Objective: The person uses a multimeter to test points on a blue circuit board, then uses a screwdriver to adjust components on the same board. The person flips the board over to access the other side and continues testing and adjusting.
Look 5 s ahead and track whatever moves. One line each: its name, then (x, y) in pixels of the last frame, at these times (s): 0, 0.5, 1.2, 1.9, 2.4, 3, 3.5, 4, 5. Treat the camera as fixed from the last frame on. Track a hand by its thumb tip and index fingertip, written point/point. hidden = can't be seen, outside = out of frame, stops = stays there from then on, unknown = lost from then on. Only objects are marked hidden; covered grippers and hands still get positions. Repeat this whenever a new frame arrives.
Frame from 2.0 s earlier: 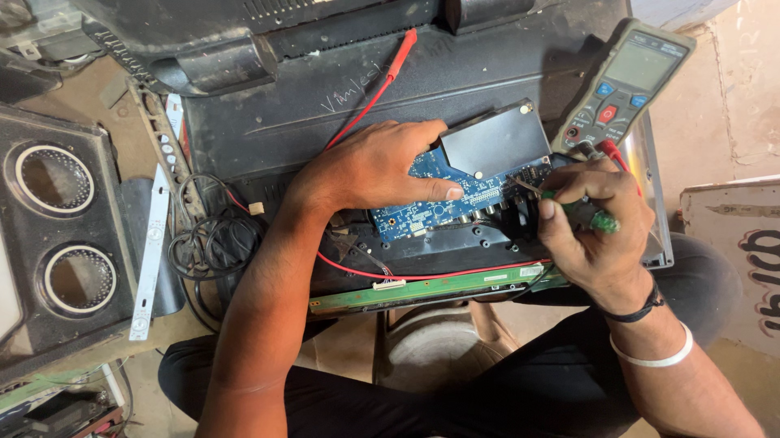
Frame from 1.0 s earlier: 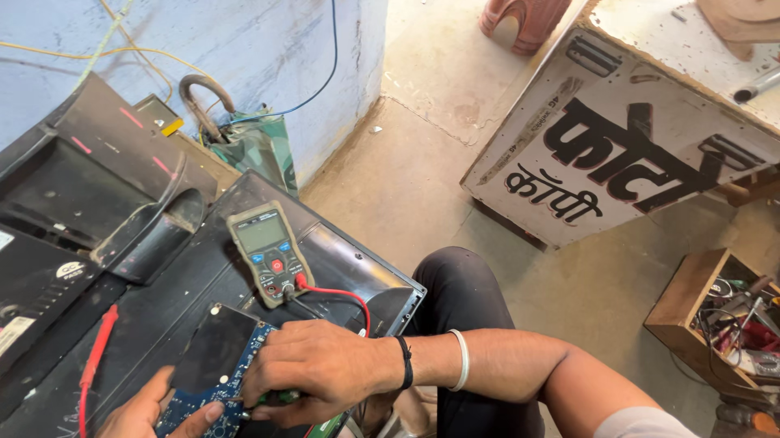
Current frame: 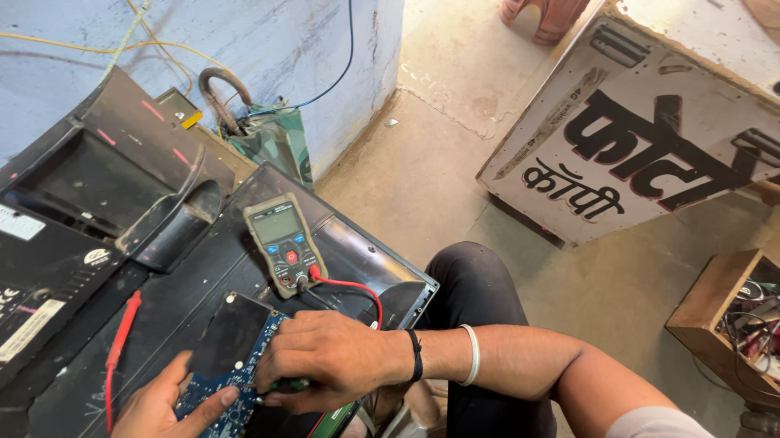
blue circuit board: (229, 365) (233, 371) (243, 368) (231, 379) stops
green-handled screwdriver: (280, 386) (279, 382) (281, 385) (270, 394) (267, 399) (270, 417) outside outside outside
left hand: (233, 385)/(217, 350) (241, 386)/(206, 347) (236, 392)/(211, 369) (241, 424)/(207, 365) (242, 426)/(205, 365) (224, 400)/(208, 368) (217, 391)/(205, 378) (218, 388)/(205, 374) (220, 388)/(206, 370)
right hand: (275, 406)/(267, 393) (273, 403)/(265, 389) (277, 398)/(265, 386) (266, 396)/(249, 393) (263, 401)/(244, 399) (259, 415)/(246, 414) outside outside outside

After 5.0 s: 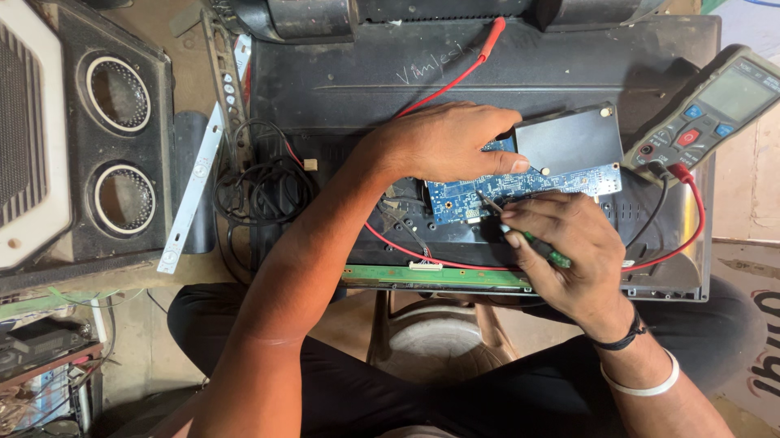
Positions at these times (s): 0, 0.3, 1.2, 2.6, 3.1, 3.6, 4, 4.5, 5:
blue circuit board: (524, 168) (522, 168) (523, 167) (524, 168) (523, 168) (523, 169) (521, 169) (521, 178) (472, 170)
green-handled screwdriver: (524, 235) (520, 233) (518, 234) (559, 245) (559, 246) (554, 246) (547, 255) (541, 263) (562, 258)
left hand: (526, 169)/(500, 143) (525, 168)/(500, 142) (526, 168)/(498, 145) (526, 168)/(498, 146) (526, 169)/(496, 147) (523, 169)/(497, 146) (525, 170)/(499, 148) (510, 175)/(494, 150) (476, 157)/(461, 118)
right hand: (508, 231)/(509, 216) (504, 232)/(503, 217) (505, 233)/(504, 221) (543, 232)/(546, 225) (543, 234)/(543, 227) (537, 237)/(538, 230) (527, 248)/(529, 242) (520, 256)/(525, 248) (547, 254)/(549, 248)

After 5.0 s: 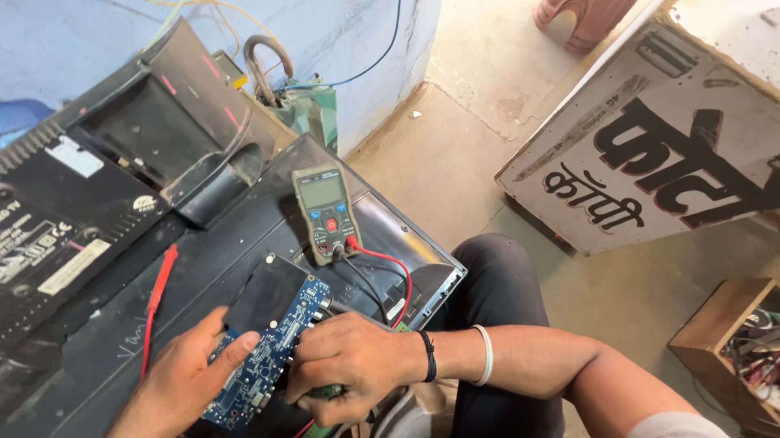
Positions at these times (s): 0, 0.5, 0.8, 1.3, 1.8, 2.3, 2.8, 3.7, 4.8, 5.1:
left hand: (250, 338)/(226, 313) (261, 332)/(245, 324) (261, 331)/(241, 320) (262, 333)/(242, 326) (264, 334)/(244, 323) (262, 331)/(239, 309) (263, 333)/(242, 317) stops

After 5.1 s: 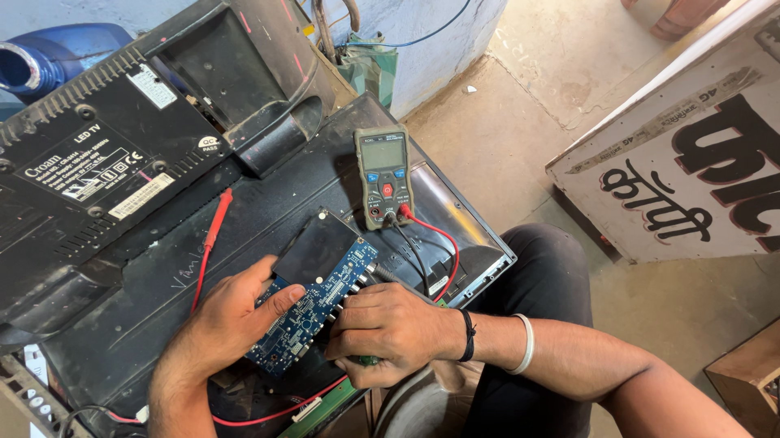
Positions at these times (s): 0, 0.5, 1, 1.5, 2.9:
left hand: (301, 289)/(283, 270) (300, 292)/(281, 269) (301, 293)/(281, 290) (301, 292)/(279, 293) (300, 290)/(281, 274)

